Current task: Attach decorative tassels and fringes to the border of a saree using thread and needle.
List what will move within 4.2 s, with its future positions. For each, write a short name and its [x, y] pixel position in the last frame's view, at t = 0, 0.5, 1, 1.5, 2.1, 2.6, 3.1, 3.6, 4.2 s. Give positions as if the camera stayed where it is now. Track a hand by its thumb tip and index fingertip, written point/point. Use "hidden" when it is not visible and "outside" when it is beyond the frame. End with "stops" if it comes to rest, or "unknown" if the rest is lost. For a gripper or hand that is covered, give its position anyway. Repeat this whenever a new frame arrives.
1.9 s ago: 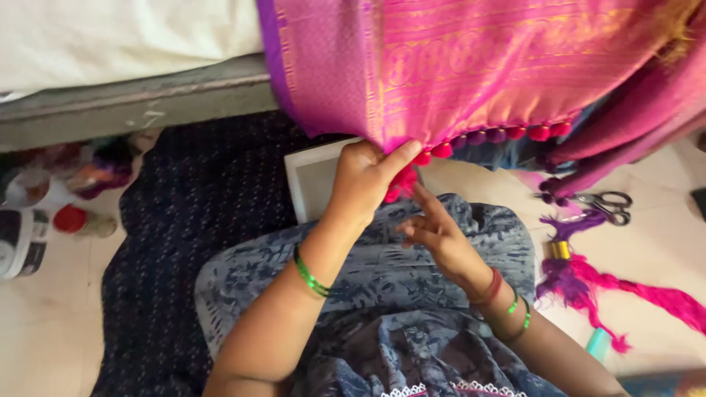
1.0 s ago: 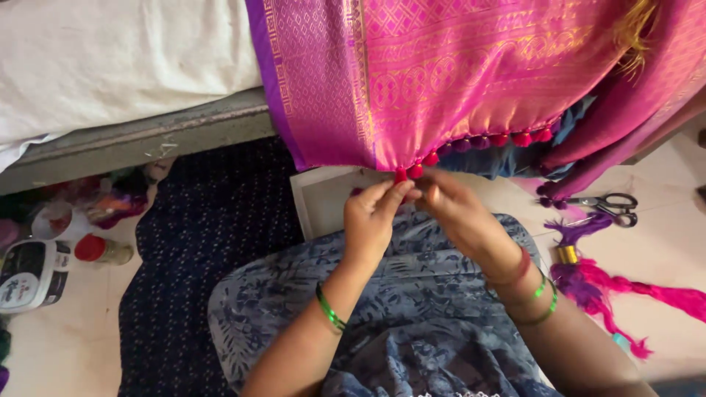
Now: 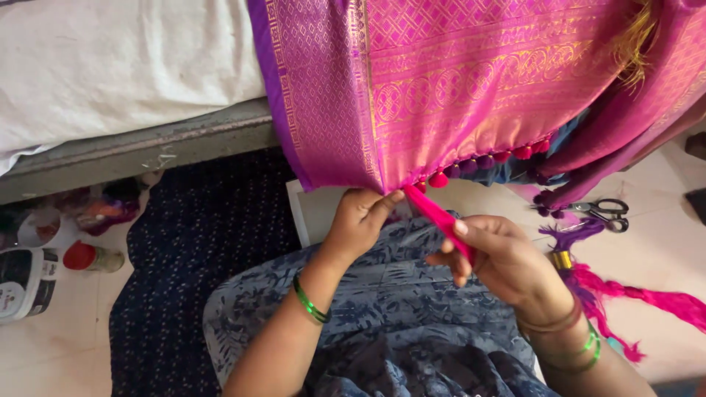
pink and gold silk saree: [441, 88] [444, 85] [450, 81] [444, 101] [429, 127] [425, 112] [452, 91] [444, 78] [449, 86]
pink thread bundle with needle: [439, 218] [408, 221] [402, 214] [412, 212] [419, 189] [406, 206] [395, 222] [392, 202] [393, 206]
turquoise comb: [591, 340] [591, 340] [591, 340] [591, 340] [602, 350] [661, 365] [487, 190] [470, 211] [464, 226]
left hand: [402, 196]/[410, 186] [401, 193]/[416, 196] [391, 193]/[395, 181] [404, 176]/[401, 159] [411, 163]/[404, 147] [408, 166]/[405, 154] [407, 177]/[411, 166] [402, 175]/[409, 173] [402, 173]/[408, 172]
right hand: [462, 223]/[447, 249] [419, 240]/[420, 221] [414, 180]/[406, 193] [468, 226]/[474, 210] [585, 370]/[607, 367] [647, 360]/[662, 369] [471, 205]/[444, 186] [452, 220]/[435, 224] [451, 235]/[434, 234]

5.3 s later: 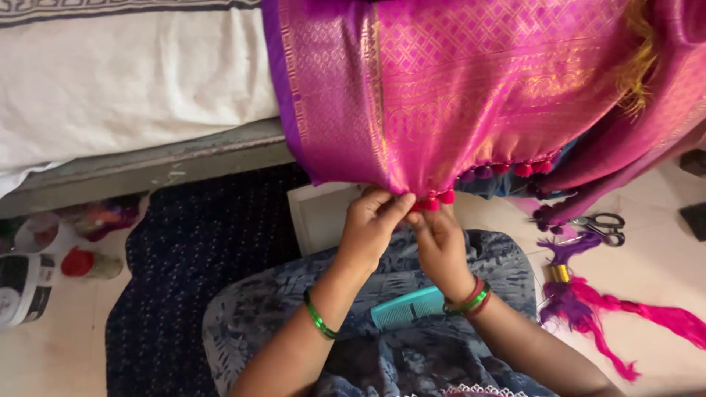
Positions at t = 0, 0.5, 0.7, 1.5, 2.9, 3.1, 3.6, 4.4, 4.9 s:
pink and gold silk saree: [458, 94] [466, 96] [461, 100] [448, 100] [464, 97] [464, 98] [453, 99] [459, 90] [462, 64]
pink thread bundle with needle: [410, 215] [413, 219] [415, 238] [392, 236] hidden [420, 214] [416, 216] [389, 234] [385, 226]
gold thread strand: hidden hidden hidden [623, 117] hidden hidden [411, 235] hidden hidden
left hand: [408, 196]/[413, 194] [406, 211]/[393, 190] [419, 212]/[423, 217] [404, 203]/[409, 196] [405, 205]/[414, 206] [407, 198]/[415, 204] [405, 194]/[414, 203] [407, 208]/[414, 216] [397, 201]/[402, 204]
right hand: [414, 214]/[409, 212] [422, 201]/[410, 201] [425, 215]/[409, 222] [640, 131]/[623, 127] [414, 252]/[400, 219] [430, 238]/[430, 221] [419, 247]/[431, 227] [439, 214]/[424, 207] [415, 194]/[401, 190]

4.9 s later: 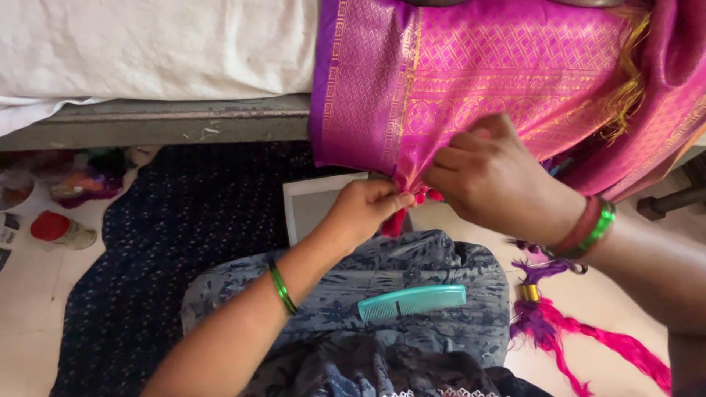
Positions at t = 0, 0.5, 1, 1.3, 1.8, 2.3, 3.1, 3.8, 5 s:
pink and gold silk saree: [485, 83] [503, 89] [494, 92] [495, 98] [508, 94] [490, 103] stops
pink thread bundle with needle: [394, 222] [390, 237] [411, 233] [413, 205] [415, 207] [411, 222] [426, 217] [443, 207] hidden
left hand: [409, 199]/[412, 203] [407, 194]/[405, 193] [409, 200]/[414, 200] [410, 201]/[410, 197] [422, 198]/[419, 192] [412, 204]/[413, 200] [421, 204]/[421, 202] stops
right hand: [439, 188]/[427, 182] [409, 182]/[403, 167] [425, 202]/[419, 186] [449, 211]/[439, 204] [417, 181]/[414, 174] [455, 218]/[447, 206] [441, 198]/[438, 197] [430, 194]/[426, 200] [429, 194]/[430, 193]

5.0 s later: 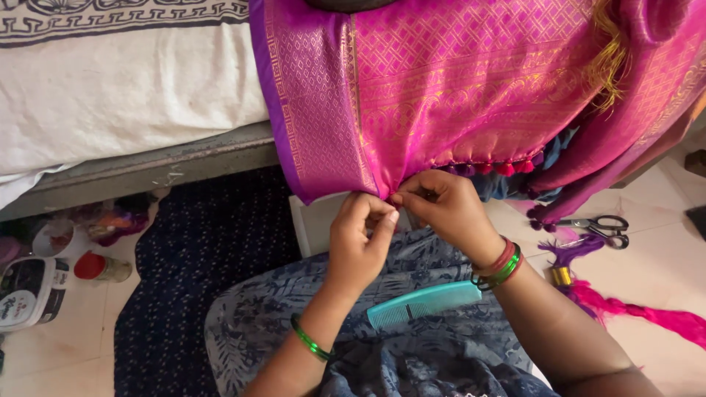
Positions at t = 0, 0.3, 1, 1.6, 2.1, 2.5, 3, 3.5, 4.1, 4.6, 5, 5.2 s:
left hand: [394, 211]/[389, 213] [395, 214]/[393, 211] [386, 214]/[385, 213] [393, 221]/[392, 220] [404, 226]/[400, 219] [376, 210]/[385, 190] [379, 209]/[383, 196] [378, 209]/[374, 203] [370, 195]/[365, 198] [395, 215]/[393, 204] [379, 213]/[381, 211] [383, 218]/[374, 217]
right hand: [398, 198]/[401, 196] [407, 206]/[409, 198] [405, 222]/[388, 206] [416, 194]/[411, 191] [405, 213]/[403, 207] [413, 209]/[408, 201] [412, 206]/[411, 199] [407, 209]/[406, 202] [423, 213]/[403, 202] [411, 212]/[408, 201] [398, 213]/[389, 195] [396, 219]/[381, 204]

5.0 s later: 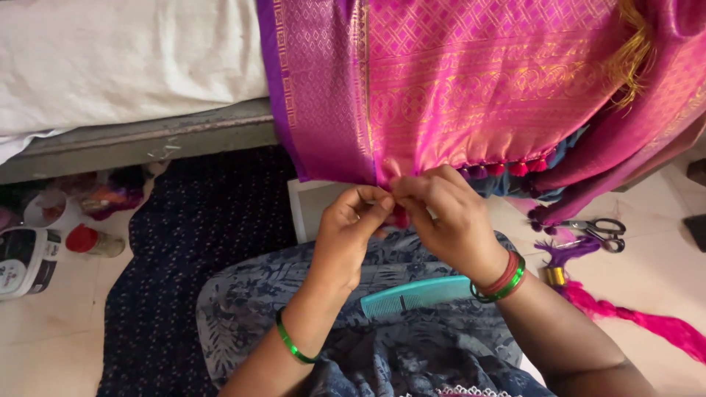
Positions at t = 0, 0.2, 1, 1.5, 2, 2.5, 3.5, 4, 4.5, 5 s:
black-handled scissors: [591, 230] [591, 230] [591, 230] [591, 230] [591, 230] [591, 230] [617, 233] [659, 260] [508, 286] [490, 272]
gold thread strand: hidden hidden [418, 195] [397, 201] [388, 184] hidden hidden hidden [384, 187] [394, 195]
left hand: [387, 202]/[389, 200] [391, 207]/[382, 205] [394, 195]/[396, 194] [389, 218]/[388, 211] [380, 194]/[378, 191] [404, 193]/[401, 190] [368, 181]/[369, 174] [407, 199]/[401, 194] [376, 193]/[375, 194] [382, 203]/[380, 205]
right hand: [407, 202]/[400, 183] [405, 208]/[391, 192] [440, 195]/[442, 193] [416, 220]/[415, 219] [482, 352]/[469, 340] [561, 343]/[563, 330] [626, 243]/[627, 241] [672, 261]/[655, 260] [527, 329]/[526, 315] [504, 305]/[518, 301]

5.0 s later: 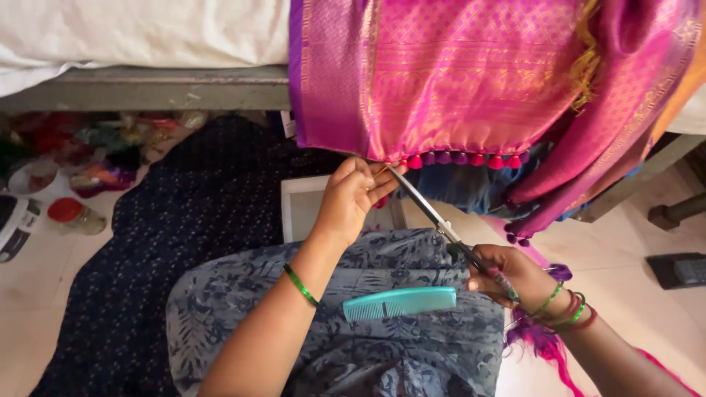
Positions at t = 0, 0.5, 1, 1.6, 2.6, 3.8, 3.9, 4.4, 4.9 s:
pink and gold silk saree: [452, 79] [452, 79] [452, 79] [452, 79] [452, 79] [433, 111] [441, 111] [441, 104] [447, 105]
pink thread bundle with needle: [381, 201] [375, 182] [384, 184] [384, 192] [353, 225] [495, 266] stops
black-handled scissors: [458, 245] [500, 215] [467, 185] [451, 189] [414, 290] [414, 290] [418, 282] [455, 296] [473, 212]
left hand: [368, 177]/[367, 177] [385, 160]/[386, 161] [383, 174]/[393, 176] [385, 175]/[391, 179] [337, 196]/[351, 194] [390, 151]/[391, 151] [392, 152]/[393, 153] [391, 164]/[389, 159] [399, 176]/[400, 166]
right hand: [469, 281]/[482, 282] [506, 261]/[519, 232] [478, 230]/[499, 198] [464, 234]/[481, 203] [378, 259]/[368, 243] [458, 298]/[454, 280] [447, 330]/[447, 311] [481, 344]/[472, 325] [492, 275]/[496, 259]

